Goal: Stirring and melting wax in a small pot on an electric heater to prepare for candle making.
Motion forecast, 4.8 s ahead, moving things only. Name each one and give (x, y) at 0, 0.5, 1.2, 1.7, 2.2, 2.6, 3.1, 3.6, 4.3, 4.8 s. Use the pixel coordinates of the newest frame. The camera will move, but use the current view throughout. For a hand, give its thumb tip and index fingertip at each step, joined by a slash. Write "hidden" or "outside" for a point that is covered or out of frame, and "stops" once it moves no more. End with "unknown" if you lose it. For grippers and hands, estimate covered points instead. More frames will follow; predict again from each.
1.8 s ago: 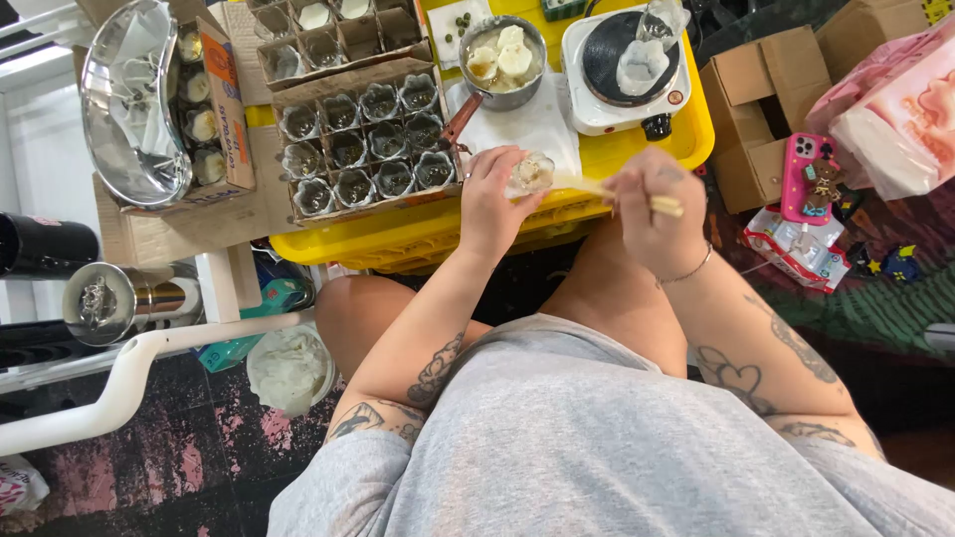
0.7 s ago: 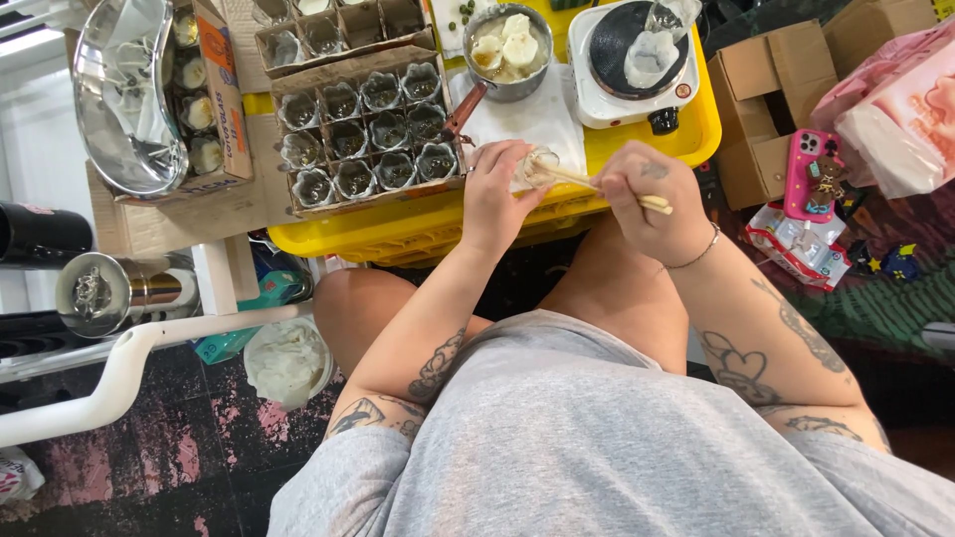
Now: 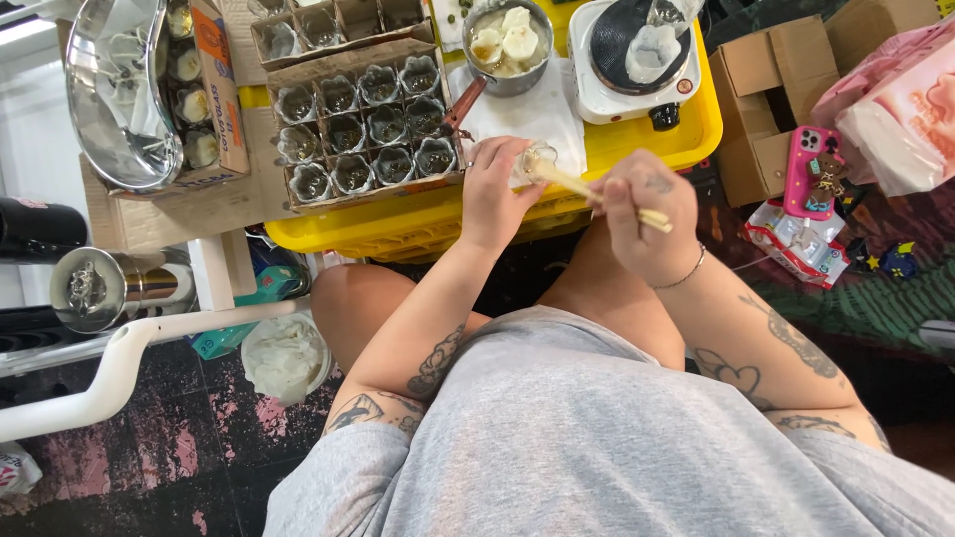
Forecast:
pair of wooden chopsticks: (600, 197) (600, 193) (594, 185) (648, 146) (597, 47) (604, 46) (609, 62) (578, 79) (571, 79) (578, 69)
left hand: (542, 184)/(528, 144) (543, 184)/(530, 143) (542, 185)/(528, 144) (546, 174)/(533, 141) (480, 52)/outside outside outside outside stops
right hand: (610, 176)/(614, 205) (612, 170)/(608, 196) (597, 171)/(598, 185) (717, 123)/(668, 152) (649, 35)/(613, 72) (653, 35)/(614, 67) (660, 50)/(618, 77) (592, 78)/(584, 100) (574, 78)/(579, 100) (588, 58)/(583, 83)

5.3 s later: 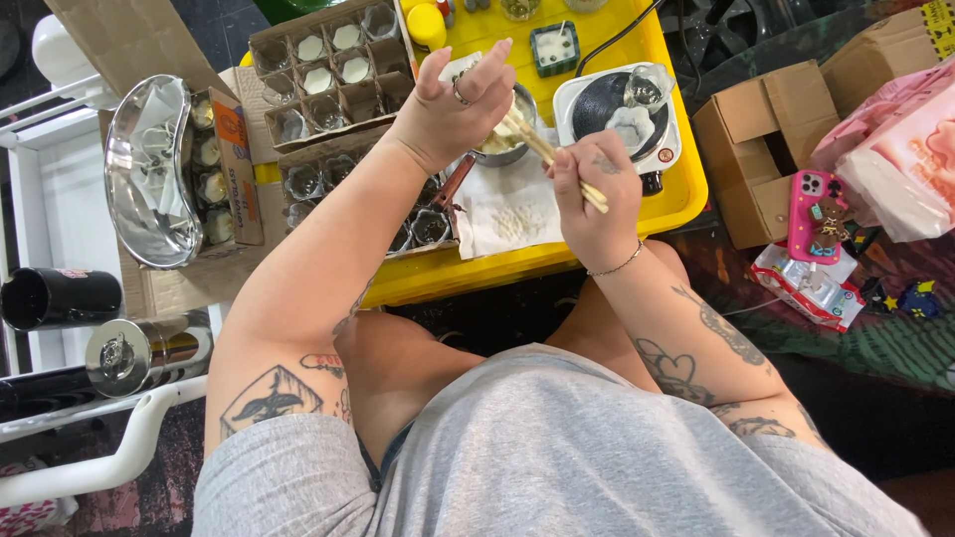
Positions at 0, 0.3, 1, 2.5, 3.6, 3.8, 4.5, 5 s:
pair of wooden chopsticks: (555, 160) (555, 170) (569, 216) (943, 142) (841, 170) (791, 191) (647, 239) (602, 225)
flower-shaped glass candle cup: hidden (458, 88) (363, 107) (365, 99) stops
flower-shaped glass candle cup: (646, 85) (646, 85) (646, 85) hidden hidden hidden (537, 224) (533, 227)
left hand: (488, 88)/(492, 93) (458, 113)/(434, 71) (376, 122)/(340, 103) (650, 92)/(634, 76) (546, 188)/(537, 150) (536, 219)/(533, 182) (548, 245)/(506, 204) (547, 234)/(523, 201)
right hand: (558, 152)/(563, 176) (563, 170)/(561, 187) (575, 232)/(574, 235) outside/(941, 215) (939, 236)/(869, 226) (881, 243)/(815, 239) (677, 208)/(657, 230) (600, 196)/(604, 218)

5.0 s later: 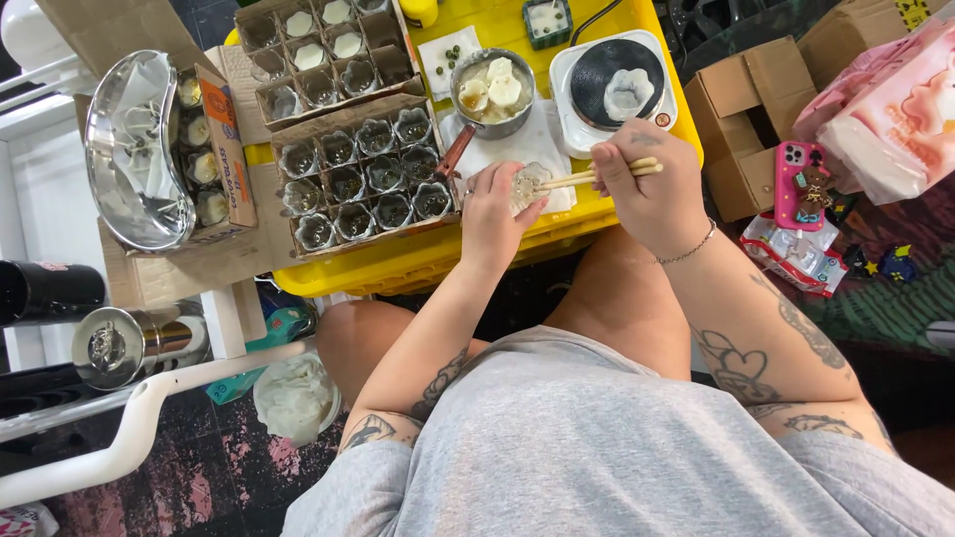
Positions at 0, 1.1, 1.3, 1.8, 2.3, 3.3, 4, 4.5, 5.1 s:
pair of wooden chopsticks: (597, 176) (579, 204) (587, 193) (592, 194) (599, 196) (568, 88) (573, 73) (580, 67) (558, 84)
flower-shaped glass candle cup: (530, 185) (527, 191) (525, 190) (526, 189) (534, 189) (462, 99) hidden hidden hidden
left hand: (541, 201)/(517, 166) (534, 208)/(516, 173) (534, 205)/(517, 173) (536, 206)/(517, 173) (539, 208)/(528, 168) (475, 122)/(455, 80) (466, 36)/(467, 28) (467, 8)/(468, 0) (461, 39)/(467, 29)
right hand: (595, 145)/(599, 171) (571, 193)/(589, 209) (582, 182)/(589, 193) (589, 186)/(619, 203) (599, 183)/(598, 190) (622, 61)/(599, 98) (638, 64)/(596, 83) (655, 66)/(609, 81) (589, 83)/(562, 102)

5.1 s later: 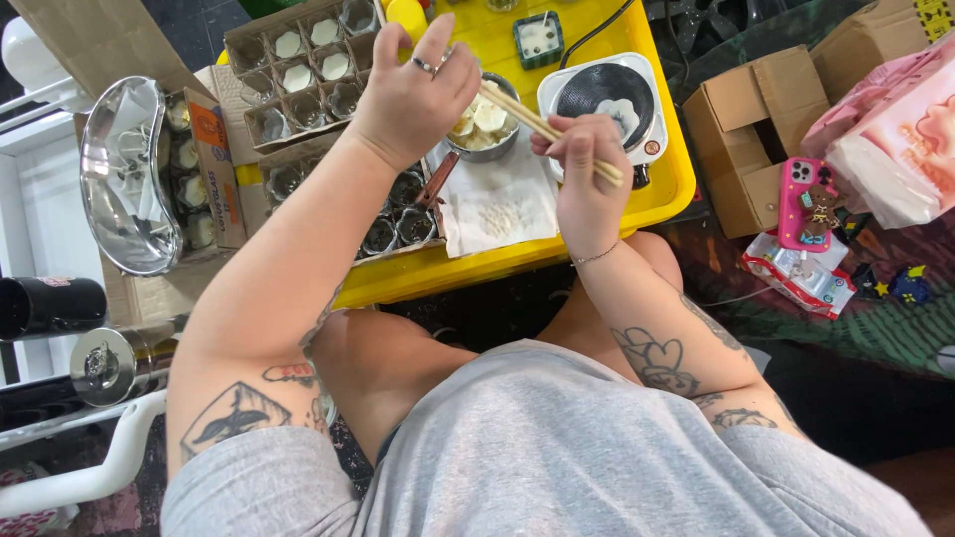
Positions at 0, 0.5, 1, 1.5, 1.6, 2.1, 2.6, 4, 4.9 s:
pair of wooden chopsticks: (549, 133) (542, 154) (547, 149) (544, 162) (544, 161) (579, 189) (603, 196) (784, 176) (799, 124)
flower-shaped glass candle cup: hidden (449, 64) (436, 63) (429, 82) (419, 84) (380, 84) (391, 102) (389, 79) (389, 79)
left hand: (451, 80)/(457, 70) (448, 85)/(453, 80) (449, 90)/(456, 85) (458, 112)/(462, 95) (457, 127)/(453, 96) (402, 97)/(362, 87) (413, 115)/(376, 93) (637, 153)/(622, 107) (639, 145)/(611, 109)
right hand: (581, 134)/(555, 148) (566, 151)/(554, 173) (571, 141)/(558, 162) (562, 153)/(553, 174) (571, 157)/(560, 179) (610, 195)/(595, 212) (647, 212)/(627, 227) (879, 232)/(817, 220) (937, 116)/(857, 131)

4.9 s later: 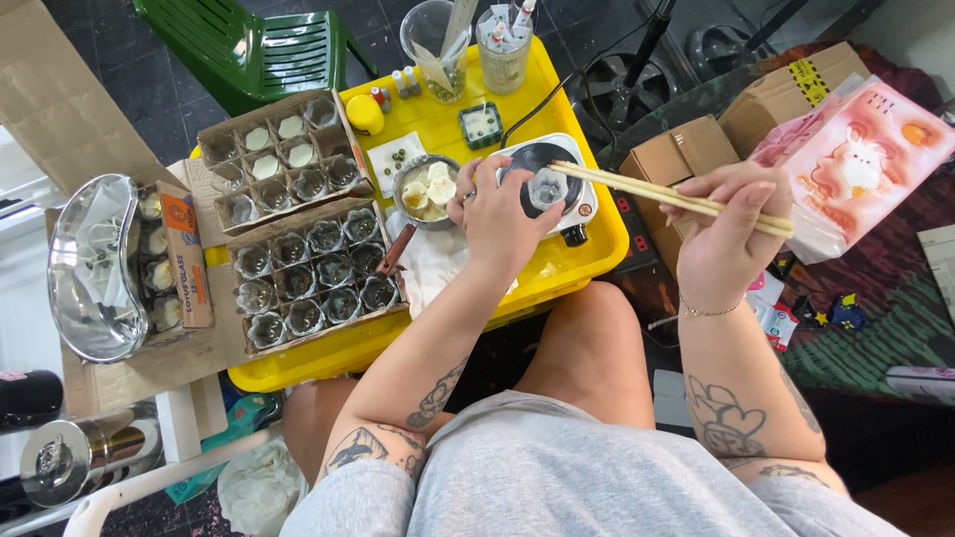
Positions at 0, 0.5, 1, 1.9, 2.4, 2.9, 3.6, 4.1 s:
pair of wooden chopsticks: (671, 197) (614, 276) (516, 304) (514, 313) (519, 300) (533, 293) (533, 283) (522, 299)
flower-shaped glass candle cup: (546, 188) (478, 278) (445, 299) (448, 298) (443, 297) stops
left hand: (560, 214)/(531, 186) (495, 281)/(479, 252) (478, 295)/(458, 267) (478, 294)/(459, 266) (478, 291)/(457, 265) stops
right hand: (766, 189)/(719, 200) (700, 258)/(664, 266) (519, 311)/(525, 310) (509, 327)/(510, 318) (520, 292)/(525, 307) (536, 273)/(534, 289) (553, 259)/(543, 276) (536, 275)/(537, 295)

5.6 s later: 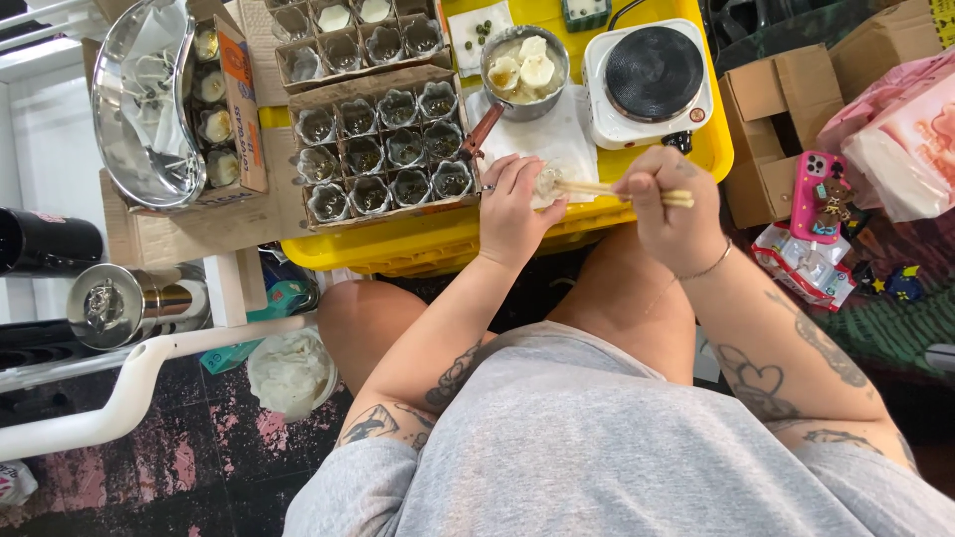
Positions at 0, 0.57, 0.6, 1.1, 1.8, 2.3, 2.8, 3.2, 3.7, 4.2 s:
pair of wooden chopsticks: (621, 191) (616, 207) (623, 200) (632, 170) (631, 176) (628, 178) (787, 108) (791, 13) (765, 31) (778, 25)
flower-shaped glass candle cup: (546, 183) (551, 181) (551, 182) (548, 182) (552, 180) (551, 182) (625, 112) (663, 69) stops
left hand: (558, 197)/(539, 163) (558, 200)/(542, 163) (558, 200)/(543, 163) (557, 198)/(544, 163) (560, 195)/(543, 161) (560, 194)/(543, 162) (631, 135)/(607, 93) (667, 102)/(651, 60) stops
right hand: (634, 173)/(633, 195) (619, 196)/(640, 206) (623, 192)/(650, 204) (645, 132)/(641, 158) (639, 139)/(635, 164) (625, 158)/(632, 183) (899, 65)/(828, 97) outside/(798, 1) outside/(770, 21) outside/(797, 4)

